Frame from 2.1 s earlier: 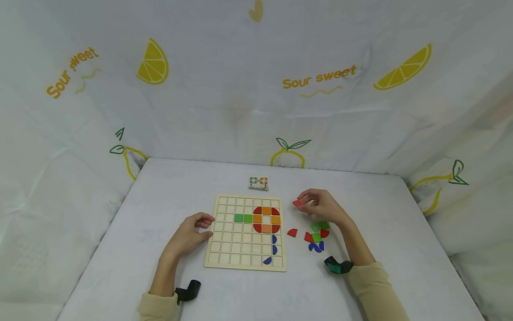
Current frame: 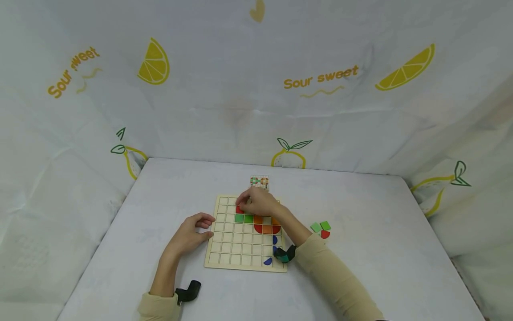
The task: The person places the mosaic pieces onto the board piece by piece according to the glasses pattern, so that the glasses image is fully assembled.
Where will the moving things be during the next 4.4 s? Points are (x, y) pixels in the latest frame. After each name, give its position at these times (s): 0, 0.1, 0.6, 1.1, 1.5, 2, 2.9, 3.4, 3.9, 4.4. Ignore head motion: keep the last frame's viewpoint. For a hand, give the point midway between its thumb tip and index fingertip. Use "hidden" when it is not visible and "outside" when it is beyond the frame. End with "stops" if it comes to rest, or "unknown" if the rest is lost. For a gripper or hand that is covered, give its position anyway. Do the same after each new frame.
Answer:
light green square tile: (316, 227) (316, 227) (316, 227) (316, 227) (316, 227) (316, 227) (316, 225) (313, 220) (295, 213) (263, 208)
right hand: (244, 207) (245, 207) (252, 209) (270, 212) (288, 219) (315, 226) (321, 227) (319, 223) (301, 216) (267, 211)

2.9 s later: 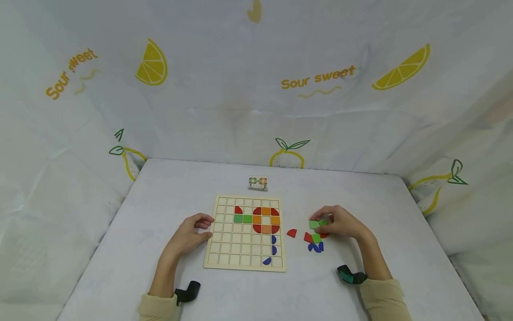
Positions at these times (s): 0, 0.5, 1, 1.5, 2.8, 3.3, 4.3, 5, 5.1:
light green square tile: (314, 225) (311, 220) (294, 213) (261, 207) (230, 210) stops
right hand: (320, 226) (317, 223) (299, 216) (266, 211) (234, 212) (243, 210) (283, 215) (298, 234) (298, 235)

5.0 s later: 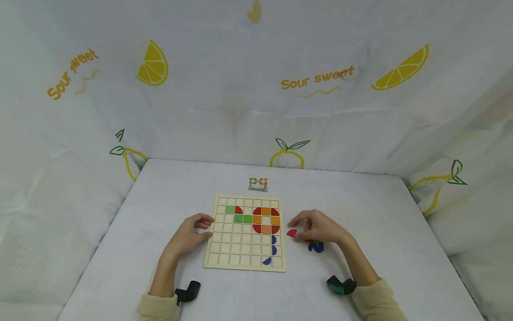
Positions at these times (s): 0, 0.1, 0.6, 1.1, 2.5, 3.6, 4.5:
red quarter-circle tile: (292, 233) (292, 233) (292, 232) (289, 225) (233, 207) (221, 210) (221, 209)
right hand: (298, 234) (298, 235) (297, 236) (293, 229) (236, 210) (227, 211) (231, 210)

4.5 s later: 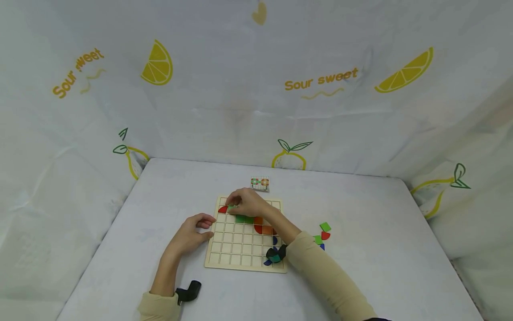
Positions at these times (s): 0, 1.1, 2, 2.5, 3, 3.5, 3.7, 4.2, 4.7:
green square tile: (318, 240) (318, 240) (318, 240) (318, 240) (318, 240) (318, 239) (317, 236) (317, 236) (300, 230)
right hand: (233, 210) (228, 210) (258, 206) (286, 215) (312, 231) (320, 240) (321, 239) (322, 239) (305, 233)

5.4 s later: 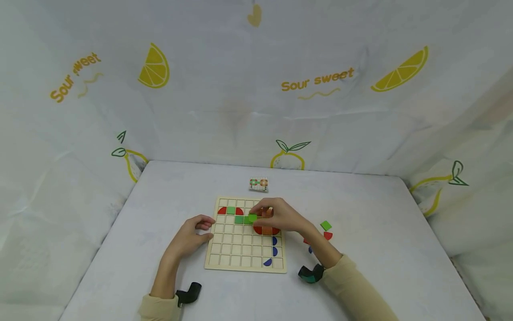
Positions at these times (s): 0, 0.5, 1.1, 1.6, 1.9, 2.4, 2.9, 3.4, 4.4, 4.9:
green square tile: (252, 218) (233, 218) (222, 218) stops
right hand: (258, 220) (236, 221) (225, 221) (226, 221) (227, 222) (235, 220) (258, 220) (287, 224) (310, 238) (311, 237)

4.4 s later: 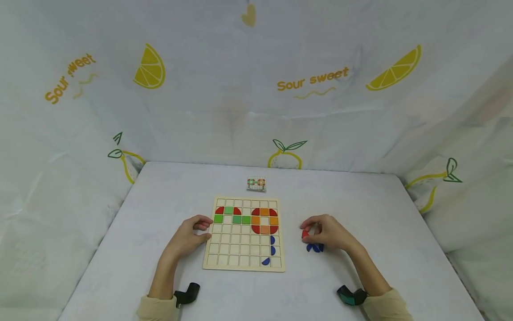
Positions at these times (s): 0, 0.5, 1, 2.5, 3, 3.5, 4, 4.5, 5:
red quarter-circle tile: (305, 234) (306, 232) (305, 231) (248, 217) (230, 221) (221, 226) (216, 227) stops
right hand: (308, 237) (309, 236) (309, 235) (251, 221) (236, 220) (225, 223) (219, 224) (222, 230) (230, 229)

